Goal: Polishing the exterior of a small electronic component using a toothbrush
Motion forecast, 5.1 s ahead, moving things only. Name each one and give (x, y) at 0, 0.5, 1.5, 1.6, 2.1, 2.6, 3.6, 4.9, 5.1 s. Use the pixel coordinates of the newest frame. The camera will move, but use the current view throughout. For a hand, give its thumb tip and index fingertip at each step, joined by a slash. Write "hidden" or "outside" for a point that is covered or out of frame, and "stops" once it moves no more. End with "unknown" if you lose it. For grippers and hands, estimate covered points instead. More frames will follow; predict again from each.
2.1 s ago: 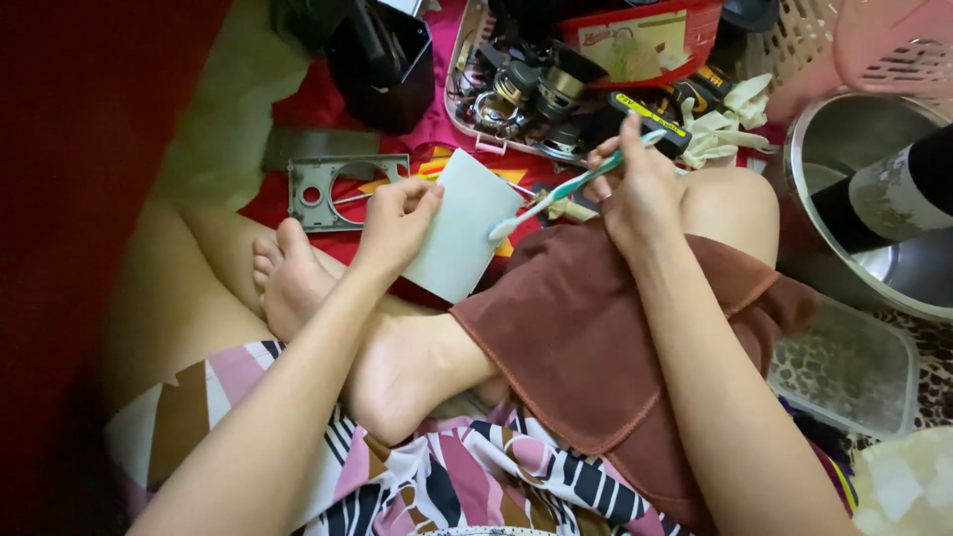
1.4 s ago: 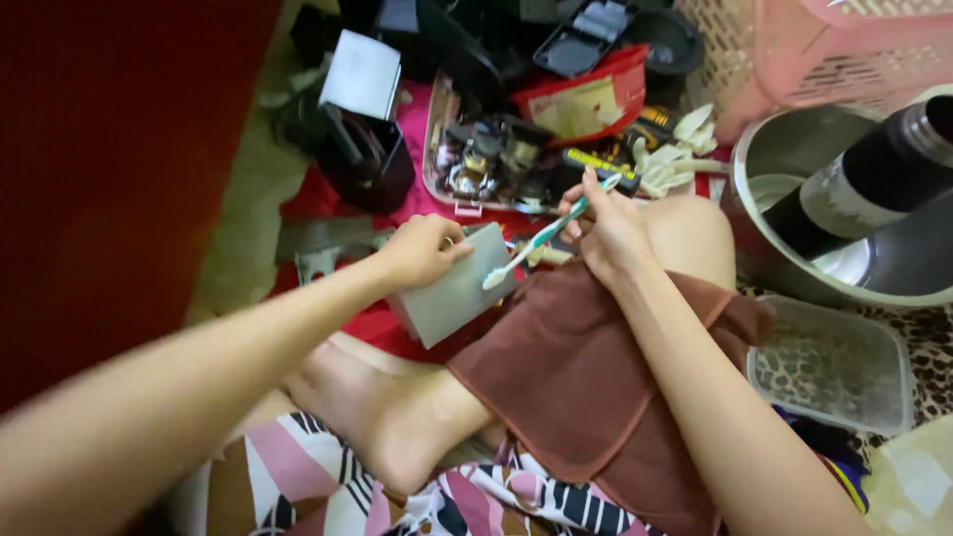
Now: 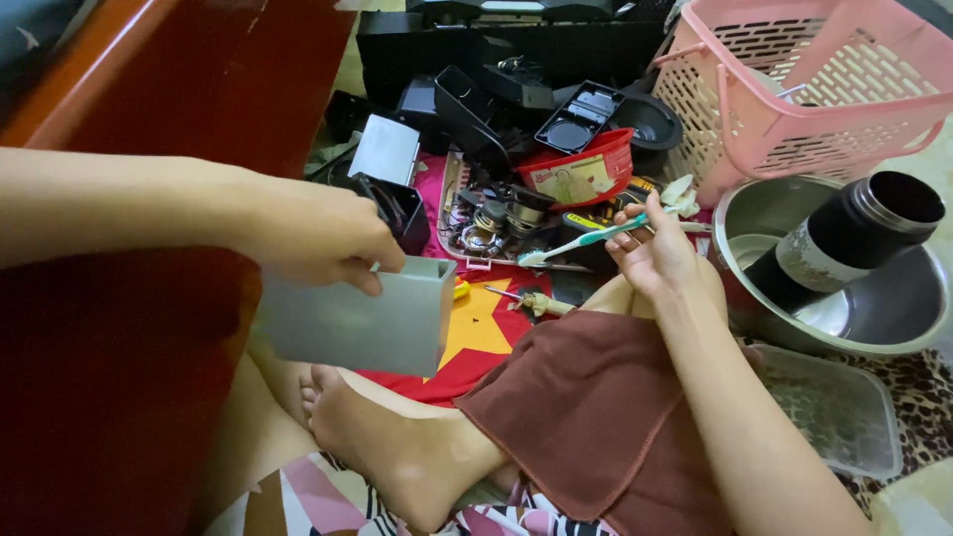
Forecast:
silver speaker casing: (360, 314) (392, 298) (464, 280) (465, 280) (467, 269) (466, 264) (464, 266) (471, 281) (463, 284)
teal and white toothbrush: (596, 237) (580, 242) (558, 264) (557, 263) (561, 252) (553, 265) (547, 257) (538, 281) (539, 249)
left hand: (381, 289)/(355, 285) (403, 285)/(389, 283) (458, 274)/(451, 279) (459, 275)/(454, 281) (456, 259)/(454, 262) (453, 254)/(454, 259) (452, 253)/(446, 257) (438, 258)/(431, 261) (435, 253)/(427, 265)
right hand: (657, 188)/(632, 207) (643, 192)/(617, 211) (595, 226)/(583, 234) (597, 225)/(585, 233) (608, 225)/(598, 225) (596, 231)/(585, 234) (585, 236)/(587, 234) (591, 225)/(573, 244) (601, 218)/(590, 233)

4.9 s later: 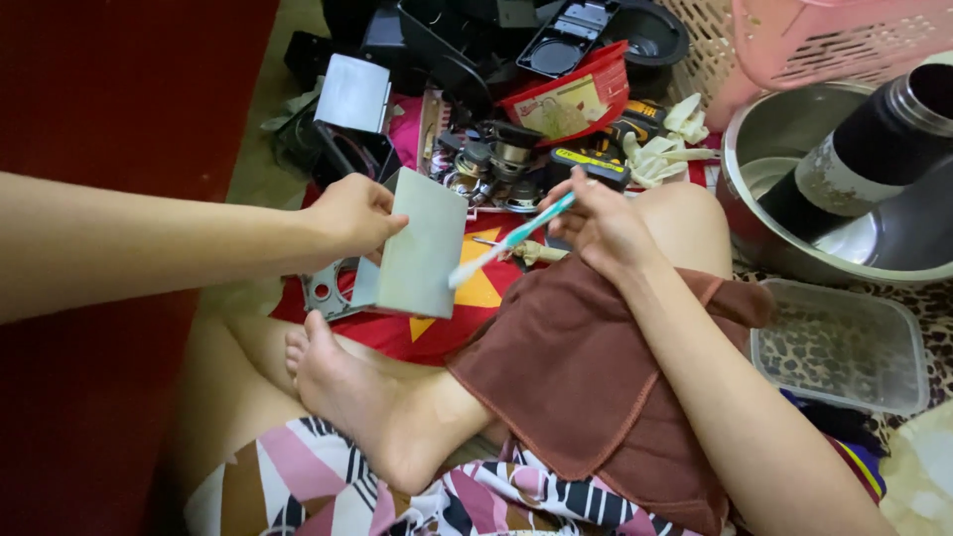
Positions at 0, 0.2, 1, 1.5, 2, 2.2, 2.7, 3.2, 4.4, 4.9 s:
silver speaker casing: (417, 244) (419, 246) (451, 290) (432, 276) (432, 276) (432, 276) (431, 267) stops
teal and white toothbrush: (520, 235) (520, 198) (570, 132) (553, 145) (468, 255) (477, 248) (455, 227) (471, 251) (454, 219) (481, 223)
left hand: (401, 217)/(396, 221) (404, 211)/(397, 225) (440, 231)/(445, 244) (396, 200)/(393, 201) (357, 270)/(339, 257) (439, 316)/(353, 241) (422, 321)/(379, 258) (420, 319)/(381, 255) (418, 326)/(362, 251) (543, 356)/(516, 300)
right hand: (577, 165)/(558, 189) (589, 156)/(577, 176) (559, 180)/(556, 164) (548, 187)/(544, 172) (477, 253)/(516, 266) (484, 248)/(517, 260) (467, 226)/(503, 217) (459, 257)/(491, 246) (469, 219)/(507, 215) (494, 224)/(527, 225)

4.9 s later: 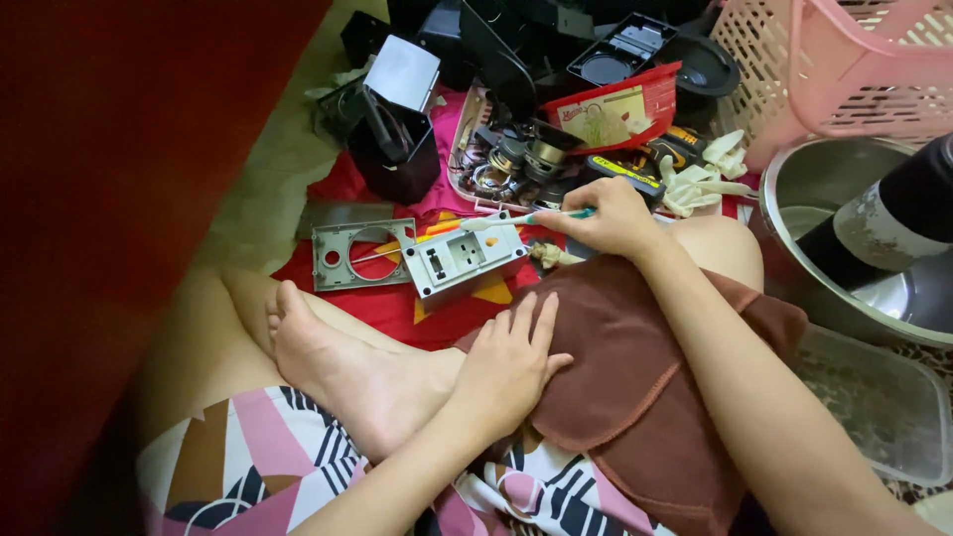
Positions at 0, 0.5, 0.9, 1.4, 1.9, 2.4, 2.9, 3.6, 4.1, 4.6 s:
silver speaker casing: (466, 258) (466, 258) (466, 258) (466, 258) (471, 250) (490, 268) stops
teal and white toothbrush: (527, 219) (528, 210) (524, 224) (525, 233) (521, 238) (532, 248) (525, 217) (534, 217) stops
left hand: (571, 354)/(552, 293) (608, 350)/(580, 300) (580, 354)/(530, 296) (469, 290)/(452, 231) (475, 288)/(434, 236) (495, 304)/(453, 261) (481, 312)/(448, 254) stops
right hand: (541, 220)/(570, 230) (547, 214)/(562, 227) (537, 224)/(562, 232) (542, 233)/(545, 231) (542, 242)/(543, 237) (546, 249)/(562, 233) (551, 183)/(561, 191) (559, 170)/(567, 199) (562, 167)/(569, 195) (567, 164)/(573, 194)

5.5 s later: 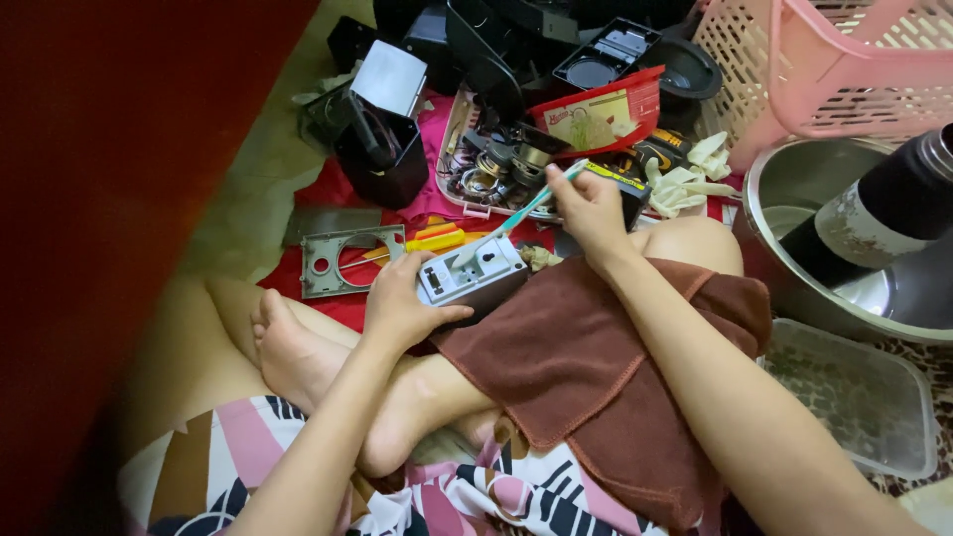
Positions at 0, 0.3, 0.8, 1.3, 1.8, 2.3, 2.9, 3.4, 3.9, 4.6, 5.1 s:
teal and white toothbrush: (520, 216) (516, 220) (518, 221) (523, 219) (518, 225) (522, 225) (526, 222) (533, 214) (555, 199) stops
right hand: (550, 167)/(551, 190) (545, 175)/(546, 195) (546, 177)/(548, 197) (543, 176)/(548, 199) (535, 182)/(538, 203) (549, 182)/(564, 201) (553, 179)/(556, 198) (566, 170)/(565, 192) (591, 163)/(585, 178) stops

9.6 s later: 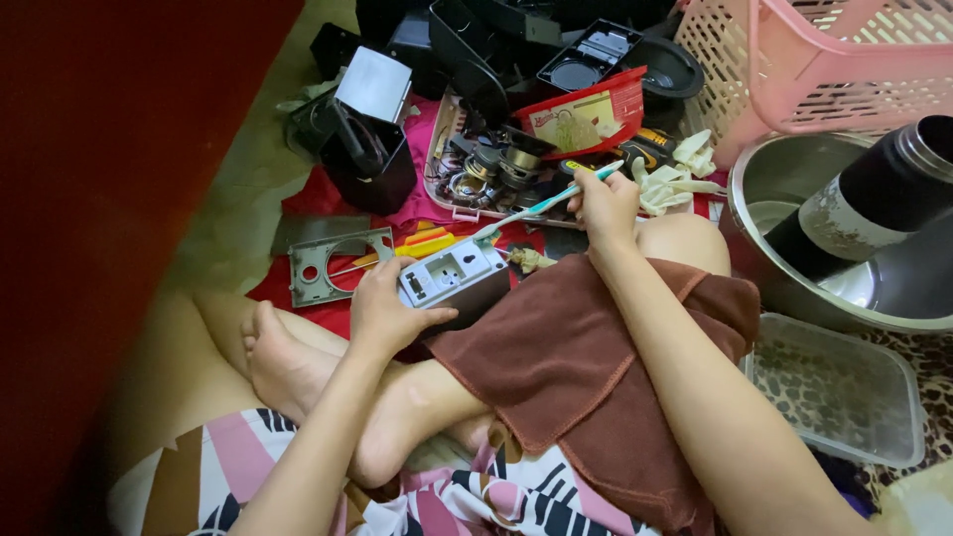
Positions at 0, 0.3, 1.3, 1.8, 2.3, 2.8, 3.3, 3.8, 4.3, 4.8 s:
teal and white toothbrush: (548, 203) (555, 210) (527, 206) (526, 206) (516, 214) (512, 219) (498, 217) (492, 221) (494, 220) (500, 222)
right hand: (582, 171)/(576, 183) (587, 166)/(582, 181) (545, 167)/(541, 189) (539, 170)/(539, 189) (526, 177)/(528, 195) (518, 182)/(527, 202) (504, 193)/(506, 204) (499, 204)/(499, 209) (503, 200)/(502, 208) (511, 189)/(510, 208)

